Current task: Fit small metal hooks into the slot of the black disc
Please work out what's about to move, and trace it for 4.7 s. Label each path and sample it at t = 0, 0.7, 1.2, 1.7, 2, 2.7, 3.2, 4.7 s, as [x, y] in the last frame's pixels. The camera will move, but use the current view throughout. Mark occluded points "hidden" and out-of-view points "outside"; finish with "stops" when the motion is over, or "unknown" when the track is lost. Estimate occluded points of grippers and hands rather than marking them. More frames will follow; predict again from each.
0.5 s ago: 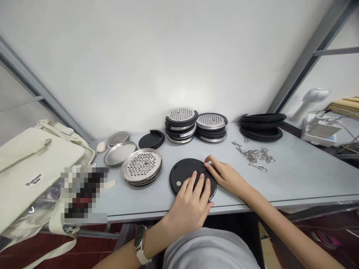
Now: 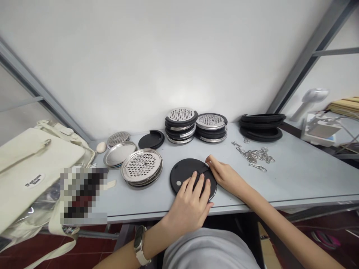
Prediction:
small metal hook: [207, 164] [208, 165] [208, 165] [213, 160] [210, 162] [207, 163] stops

